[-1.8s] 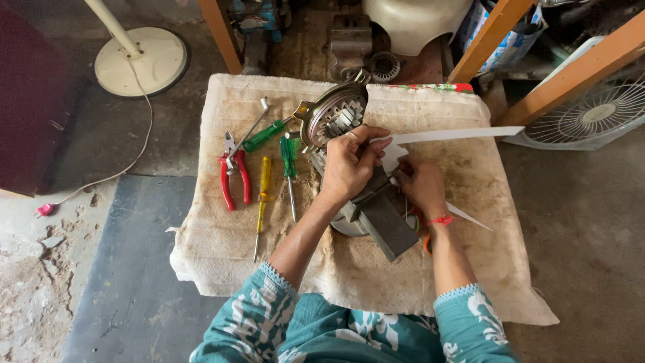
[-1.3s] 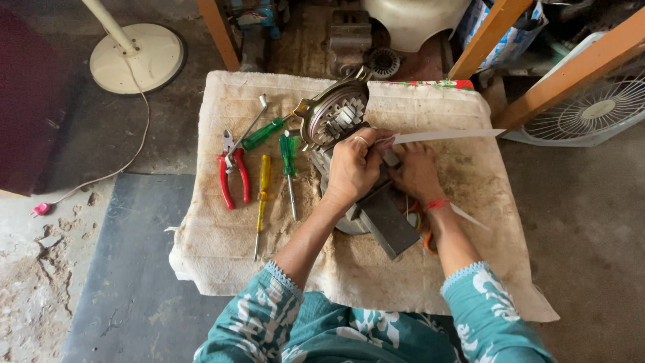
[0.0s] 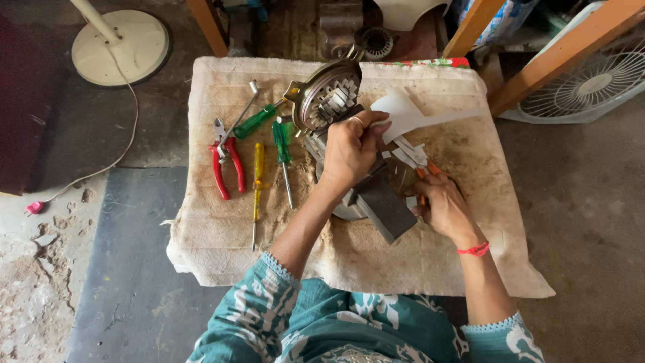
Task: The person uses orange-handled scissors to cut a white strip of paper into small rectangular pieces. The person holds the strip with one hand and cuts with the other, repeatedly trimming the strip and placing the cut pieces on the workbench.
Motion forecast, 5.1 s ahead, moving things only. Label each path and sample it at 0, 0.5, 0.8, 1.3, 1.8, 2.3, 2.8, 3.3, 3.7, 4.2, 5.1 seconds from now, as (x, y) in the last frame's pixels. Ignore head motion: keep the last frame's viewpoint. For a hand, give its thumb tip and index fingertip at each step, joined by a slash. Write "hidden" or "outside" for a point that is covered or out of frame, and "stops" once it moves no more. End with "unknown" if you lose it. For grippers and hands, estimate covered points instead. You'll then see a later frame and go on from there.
orange-handled scissors: (429, 173) (455, 199) (455, 199) (455, 199) (455, 199) (455, 199) (455, 199) (455, 199) (455, 199) (455, 199) (424, 183)
long white paper strip: (431, 119) (416, 165) (407, 162) (417, 176) stops
small white paper piece: (411, 203) (417, 186) (416, 166) (393, 160) (400, 153) (401, 152) (397, 153) (394, 151) (395, 152) (398, 151) (395, 132)
left hand: (381, 129)/(384, 122) (382, 160)/(385, 159) (392, 164)/(389, 158) (385, 157)/(391, 152) (385, 157)/(382, 150) (391, 158)/(391, 157) (384, 154)/(387, 154) (382, 156)/(385, 153) (383, 153)/(386, 154) (384, 150)/(388, 156) (383, 134)/(385, 138)
right hand: (417, 211)/(410, 190) (424, 185)/(426, 184) (422, 163)/(424, 165) (403, 156)/(405, 155) (396, 158)/(404, 149) (400, 155)/(410, 148) (405, 154)/(403, 152) (397, 158)/(398, 153) (397, 158)/(398, 152) (397, 156)/(397, 150) (428, 197)/(445, 178)

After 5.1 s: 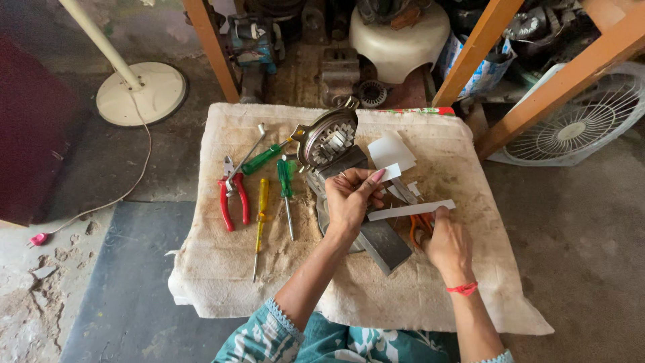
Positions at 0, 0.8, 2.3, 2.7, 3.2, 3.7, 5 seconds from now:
orange-handled scissors: (418, 220) (474, 230) (405, 215) (401, 216) (392, 214) (392, 212) (395, 223)
small white paper piece: (390, 172) (383, 173) (387, 163) (388, 177) (380, 179) stops
right hand: (423, 233)/(438, 215) (502, 283)/(502, 247) (408, 247)/(405, 235) (412, 248)/(401, 238) (404, 247)/(396, 241) (407, 243)/(396, 237) (404, 258)/(403, 252)

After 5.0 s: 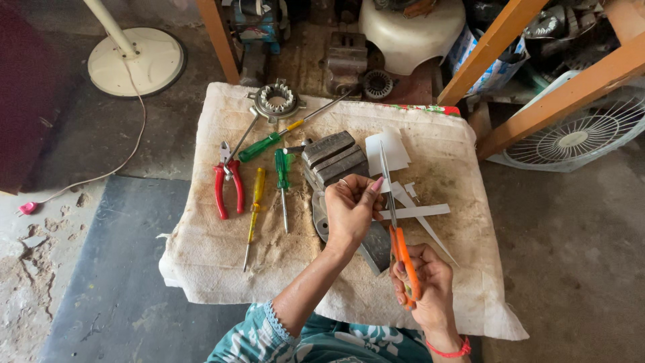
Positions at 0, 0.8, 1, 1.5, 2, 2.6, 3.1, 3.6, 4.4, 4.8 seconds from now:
orange-handled scissors: (395, 227) (400, 224) (401, 225) (398, 224) (398, 228) (404, 226) (434, 171) stops
small white paper piece: (384, 186) (392, 184) (392, 185) (389, 185) (385, 184) (393, 189) (371, 196) (357, 203) (366, 216) (372, 223)
left hand: (380, 180)/(381, 189) (383, 181)/(384, 190) (383, 181)/(384, 190) (381, 181)/(381, 190) (381, 181)/(382, 189) (389, 182)/(389, 191) (369, 196)/(369, 197) (354, 200)/(354, 205) (348, 197)/(355, 209) (369, 221)/(365, 215)
right hand: (400, 263)/(399, 256) (413, 259)/(401, 251) (412, 260)/(401, 252) (409, 260)/(403, 257) (405, 265)/(407, 260) (406, 258)/(407, 259) (441, 193)/(451, 182) (382, 208)/(383, 194) (382, 219)/(383, 220) (392, 213)/(393, 211)

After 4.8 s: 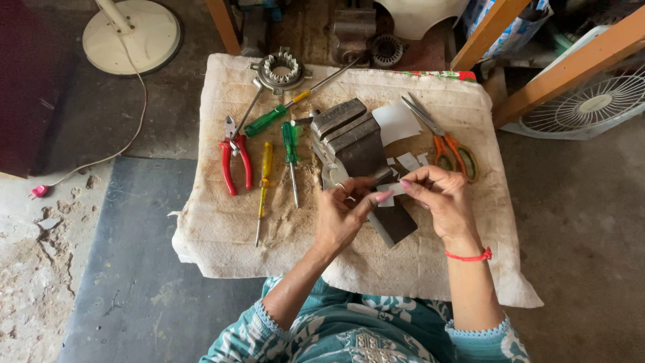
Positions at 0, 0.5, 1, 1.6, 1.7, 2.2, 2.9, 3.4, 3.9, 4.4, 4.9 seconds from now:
orange-handled scissors: (442, 136) (442, 136) (442, 136) (450, 143) (449, 141) (456, 140) (449, 188) (430, 205) stops
small white paper piece: (382, 195) (363, 188) (364, 199) (396, 168) (398, 169) (405, 166) (401, 155) (408, 156) stops
left hand: (379, 193)/(375, 187) (358, 183)/(357, 184) (384, 198)/(377, 191) (395, 163)/(395, 162) (399, 162)/(399, 158) (400, 165)/(397, 142) (398, 155)/(397, 148) (402, 160)/(400, 153) (406, 161)/(404, 158) stops
right hand: (403, 184)/(404, 182) (403, 202)/(403, 198) (414, 190)/(413, 192) (463, 165)/(478, 156) (466, 170)/(476, 157) (465, 167)/(478, 152) (436, 216)/(456, 193) (415, 237)/(437, 219) (411, 233)/(426, 215) (413, 236)/(427, 214) (429, 236)/(430, 223)

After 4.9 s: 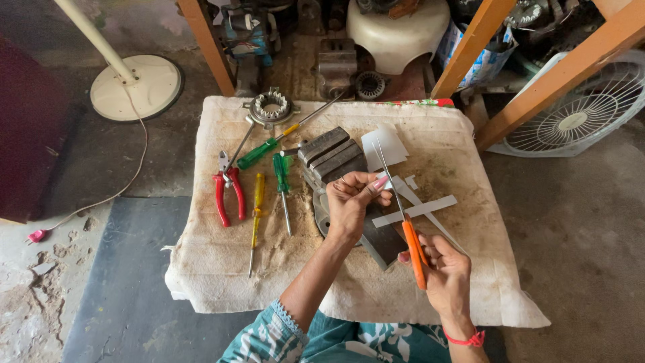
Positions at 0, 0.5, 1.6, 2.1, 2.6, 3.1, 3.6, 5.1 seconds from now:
orange-handled scissors: (406, 221) (405, 218) (430, 165) (424, 170) (424, 170) (424, 170) (424, 170) (425, 196)
long white paper strip: (414, 211) (414, 211) (414, 211) (399, 209) (403, 216) (415, 186) (386, 171) (385, 211)
small white paper piece: (384, 180) (384, 184) hidden hidden (362, 201) (373, 195) (377, 194) (369, 180)
left hand: (378, 180)/(381, 178) (381, 182)/(382, 182) (363, 213)/(364, 212) (361, 209)/(370, 204) (363, 202)/(358, 162) (369, 197)/(360, 168) (374, 193)/(375, 187) (367, 180)/(364, 168)
right hand: (414, 251)/(414, 239) (414, 252)/(416, 235) (446, 186)/(451, 171) (408, 225)/(405, 206) (414, 221)/(407, 206) (404, 203)/(414, 190) (395, 205)/(405, 192) (429, 240)/(439, 209)

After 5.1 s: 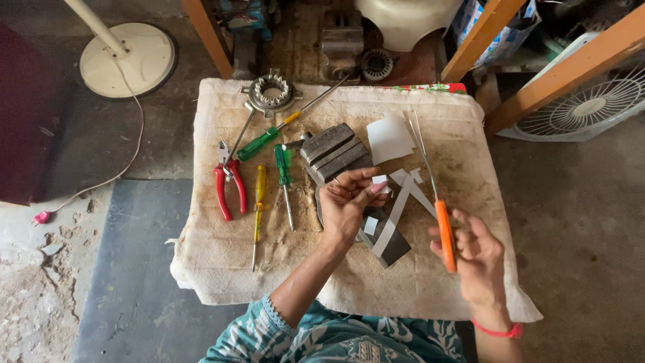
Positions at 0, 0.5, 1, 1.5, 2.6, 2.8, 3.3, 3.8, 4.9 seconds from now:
orange-handled scissors: (438, 202) (414, 222) (414, 223) (418, 229) (432, 235) (435, 237) (463, 199) (425, 201) (425, 201)
long white paper strip: (394, 215) (394, 215) (394, 215) (394, 215) (394, 215) (394, 215) (394, 215) (394, 215) (459, 186)
small white paper piece: (380, 185) (386, 179) (389, 182) (393, 185) (399, 192) (399, 194) (368, 189) (367, 198) (374, 198)
left hand: (378, 185)/(375, 171) (381, 181)/(384, 177) (384, 182)/(386, 177) (386, 183)/(388, 179) (394, 188)/(396, 187) (395, 191)/(397, 190) (367, 189)/(366, 176) (365, 198)/(364, 189) (369, 194)/(364, 191)
right hand: (440, 246)/(452, 214) (403, 266)/(423, 228) (402, 266)/(418, 229) (411, 266)/(422, 233) (418, 263)/(426, 238) (417, 264)/(427, 237) (453, 214)/(468, 202) (403, 217)/(410, 209) (427, 193)/(432, 188)

